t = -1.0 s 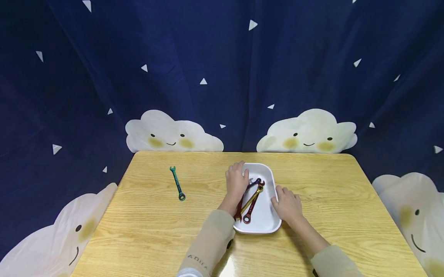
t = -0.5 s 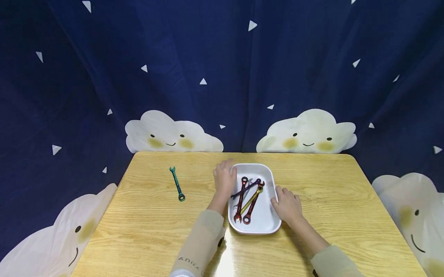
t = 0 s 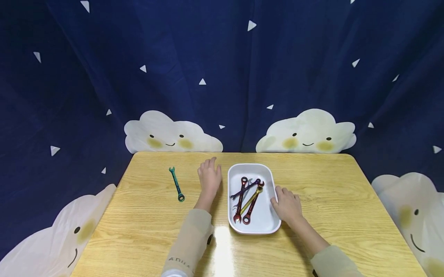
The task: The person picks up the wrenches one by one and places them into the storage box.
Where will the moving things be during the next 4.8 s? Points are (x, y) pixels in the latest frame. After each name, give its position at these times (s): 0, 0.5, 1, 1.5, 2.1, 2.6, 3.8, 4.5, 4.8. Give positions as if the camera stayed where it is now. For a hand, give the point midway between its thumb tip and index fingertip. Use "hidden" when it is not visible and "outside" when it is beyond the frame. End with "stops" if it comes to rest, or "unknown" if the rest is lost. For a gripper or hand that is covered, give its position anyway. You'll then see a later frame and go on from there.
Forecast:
left hand: (220, 161) (205, 161) (192, 165) (181, 170) (178, 175) (179, 178) (179, 181) stops

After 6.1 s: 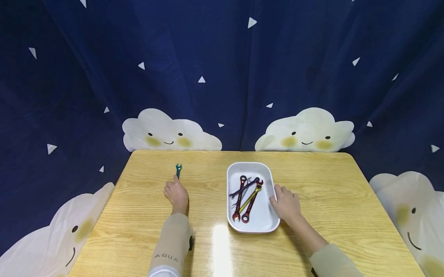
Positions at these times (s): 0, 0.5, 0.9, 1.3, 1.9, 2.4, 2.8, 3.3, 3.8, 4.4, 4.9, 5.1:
green combination wrench: (178, 180) (183, 178) (189, 175) (196, 171) (209, 170) (217, 171) (226, 172) (237, 176) (245, 180) (250, 185) (253, 188) (253, 189)
left hand: (179, 180) (184, 178) (191, 175) (198, 172) (209, 169) (218, 170) (227, 172) (238, 176) (247, 182) (252, 184) (255, 187) (256, 187)

